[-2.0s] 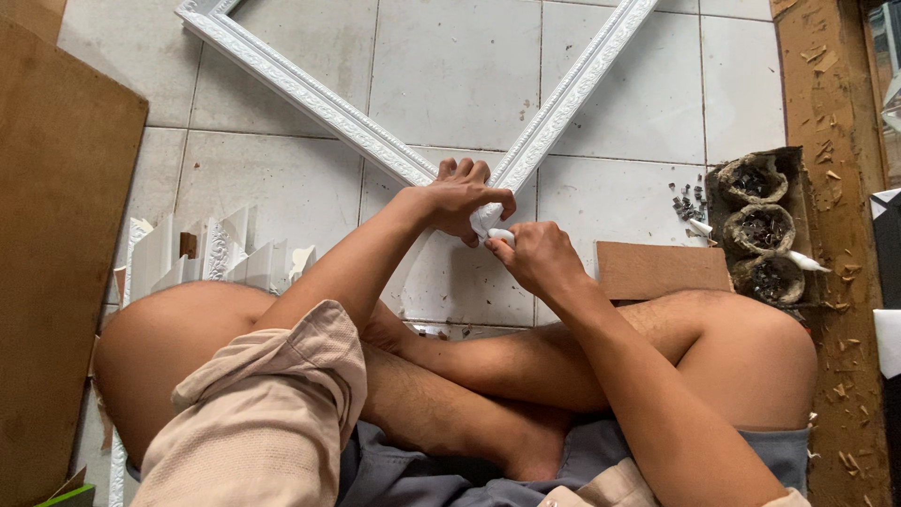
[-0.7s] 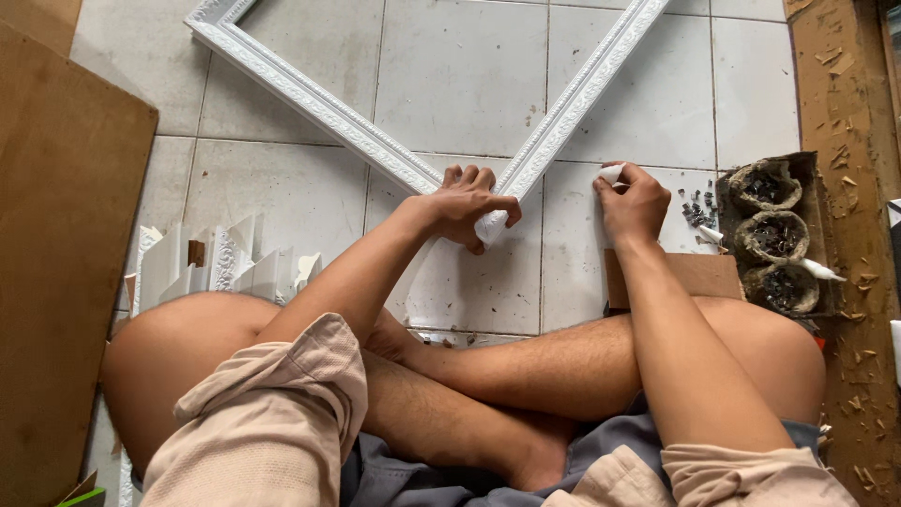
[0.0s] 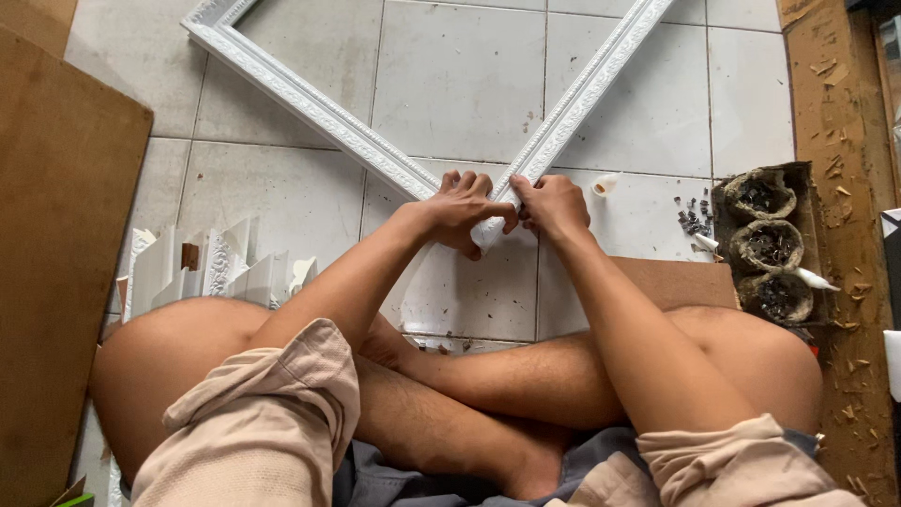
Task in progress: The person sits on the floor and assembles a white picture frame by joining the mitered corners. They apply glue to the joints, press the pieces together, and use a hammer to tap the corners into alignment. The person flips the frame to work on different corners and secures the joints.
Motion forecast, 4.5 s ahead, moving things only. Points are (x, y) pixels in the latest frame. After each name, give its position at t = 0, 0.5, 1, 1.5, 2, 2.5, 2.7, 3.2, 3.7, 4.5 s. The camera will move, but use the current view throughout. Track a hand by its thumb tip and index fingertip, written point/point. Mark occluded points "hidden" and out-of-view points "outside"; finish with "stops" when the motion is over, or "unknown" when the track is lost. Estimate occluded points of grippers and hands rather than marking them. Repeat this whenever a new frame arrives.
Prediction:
left hand: (473, 266)/(504, 228) (473, 255)/(456, 199) (463, 250)/(455, 198) (471, 254)/(460, 202) (471, 250)/(459, 200) (476, 237)/(461, 188) (477, 223)/(462, 175) (470, 245)/(460, 196) stops
right hand: (514, 177)/(522, 204) (507, 182)/(521, 209) (507, 179)/(522, 209) (514, 181)/(527, 211) (512, 179)/(523, 208) (511, 168)/(519, 197) (512, 153)/(518, 183) (515, 177)/(521, 209) stops

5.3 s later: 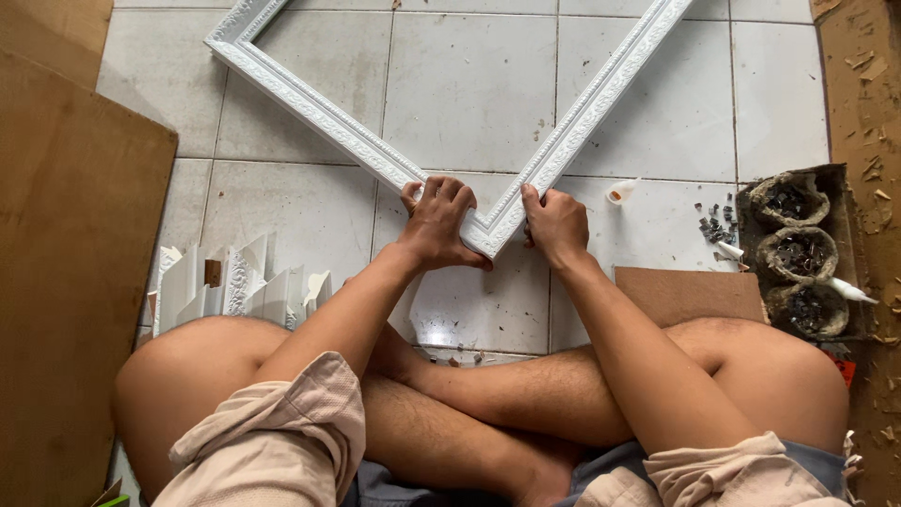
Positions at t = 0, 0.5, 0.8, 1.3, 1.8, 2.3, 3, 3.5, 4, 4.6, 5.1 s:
small white glue bottle: (619, 192) (619, 192) (618, 192) (605, 174) (525, 226) (521, 227) (508, 227) (509, 225) (541, 206) (613, 182) (613, 182)
left hand: (485, 263)/(472, 208) (486, 266)/(473, 210) (506, 269)/(483, 213) (507, 270)/(477, 214) (503, 267)/(476, 212) (503, 266)/(476, 212) (501, 266)/(475, 212) (501, 266)/(475, 212) (502, 266)/(476, 212) (480, 269)/(463, 201) (482, 256)/(466, 205)
right hand: (526, 185)/(527, 217) (525, 187)/(527, 221) (590, 190)/(566, 205) (584, 177)/(593, 171) (515, 233)/(515, 216) (518, 235)/(513, 218) (517, 231)/(507, 219) (517, 230)/(510, 219) (536, 218)/(530, 200) (617, 207)/(656, 197) (518, 194)/(537, 219)

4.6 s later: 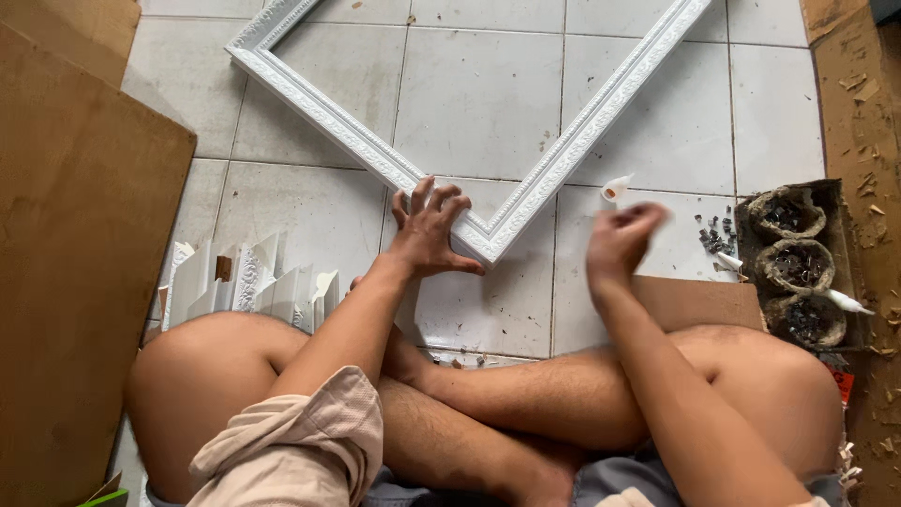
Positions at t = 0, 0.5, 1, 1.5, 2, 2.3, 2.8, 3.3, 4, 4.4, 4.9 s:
right hand: (617, 216)/(655, 206) (522, 201)/(540, 226) (526, 204)/(537, 229) stops

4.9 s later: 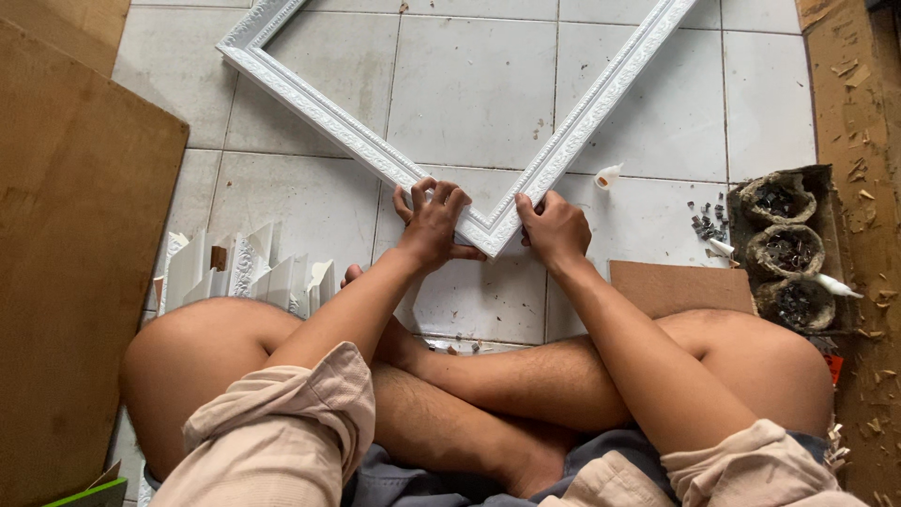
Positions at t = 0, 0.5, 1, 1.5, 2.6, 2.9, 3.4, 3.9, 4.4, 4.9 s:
small brown rectangular board: (681, 289) (681, 289) (681, 289) (681, 289) (681, 289) (681, 289) (685, 297) (689, 305) (632, 281) (626, 412)
left hand: (482, 255)/(468, 206) (480, 253)/(468, 206) (482, 238)/(470, 188) (482, 248)/(470, 196) outside outside outside (682, 354)/(712, 324) (623, 313)/(608, 270) (624, 330)/(605, 282)
right hand: (521, 196)/(534, 221) (521, 195)/(536, 213) (524, 172)/(527, 197) (539, 187)/(534, 209) outside outside outside (766, 463)/(783, 439) (696, 328)/(684, 273) (650, 473)/(679, 401)

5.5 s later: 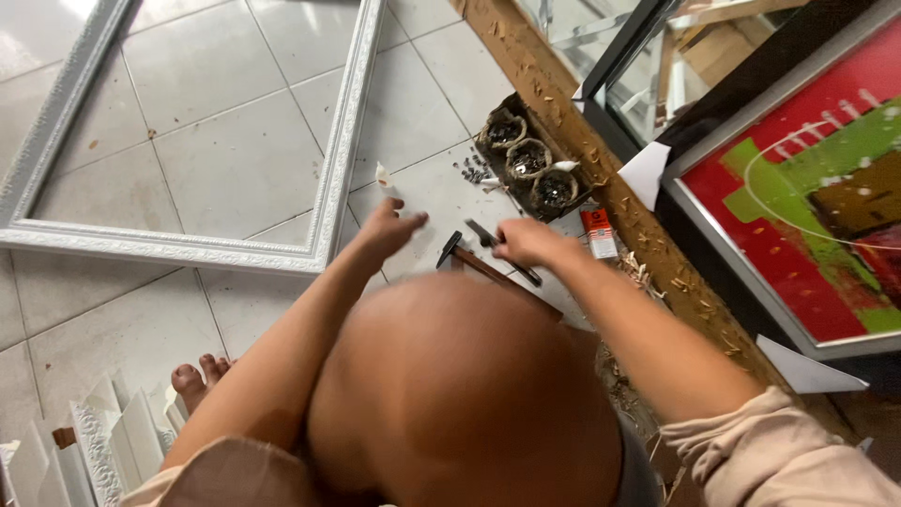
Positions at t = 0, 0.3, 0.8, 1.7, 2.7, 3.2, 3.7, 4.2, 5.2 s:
white ornate picture frame: (338, 162) (338, 162) (338, 162) (338, 162) (334, 166) (306, 147) (305, 152) (307, 149) (350, 156)
metal utility knife with black knob: (504, 252) (441, 92) (307, 274) (331, 273) (348, 239) (346, 256) (311, 259) (311, 262) (366, 273)
left hand: (431, 220)/(402, 205) (364, 137)/(388, 148) (320, 283)/(329, 296) (345, 280)/(355, 298) (325, 280)/(312, 253) (289, 277)/(243, 245) (278, 285)/(236, 250) (271, 288)/(245, 248) (332, 304)/(312, 254)
right hand: (497, 252)/(505, 244) (429, 102)/(439, 84) (327, 237)/(330, 239) (353, 242)/(362, 248) (373, 214)/(368, 226) (362, 210)/(357, 239) (323, 259)/(331, 256) (324, 262)/(332, 264) (373, 253)/(359, 242)

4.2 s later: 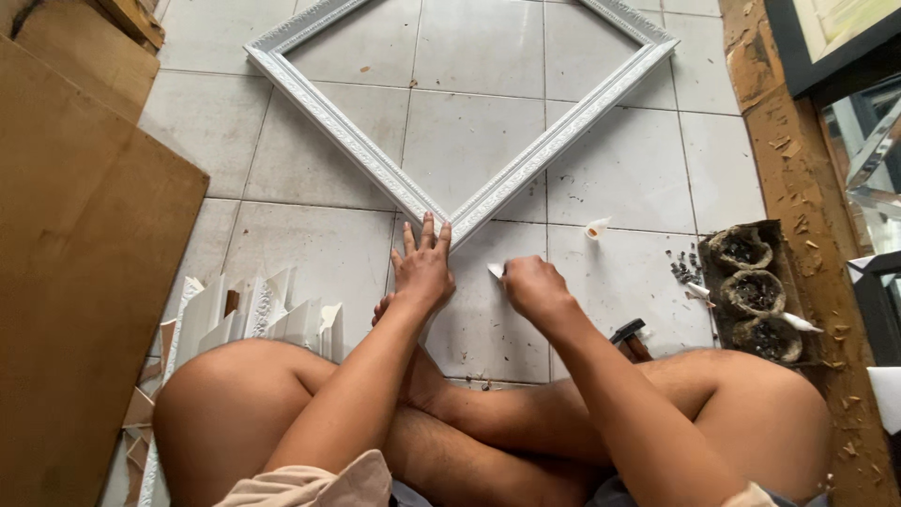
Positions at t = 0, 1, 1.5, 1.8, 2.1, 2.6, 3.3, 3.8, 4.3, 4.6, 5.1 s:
white ornate picture frame: (532, 162) (584, 197) (587, 197) (588, 197) (586, 189) (590, 187) (587, 172) (641, 71) outside outside outside
metal utility knife with black knob: (515, 282) (556, 320) (565, 323) (566, 322) (566, 322) (566, 322) (566, 322) (566, 322) hidden hidden hidden
left hand: (447, 273)/(445, 225) (496, 322)/(505, 267) unknown
right hand: (505, 277)/(507, 281) (549, 294)/(538, 274) (548, 287)/(540, 269) (555, 282)/(537, 268) (557, 284)/(536, 266) (548, 284)/(545, 265) (543, 253)/(545, 246) (577, 167)/(611, 155) outside outside outside

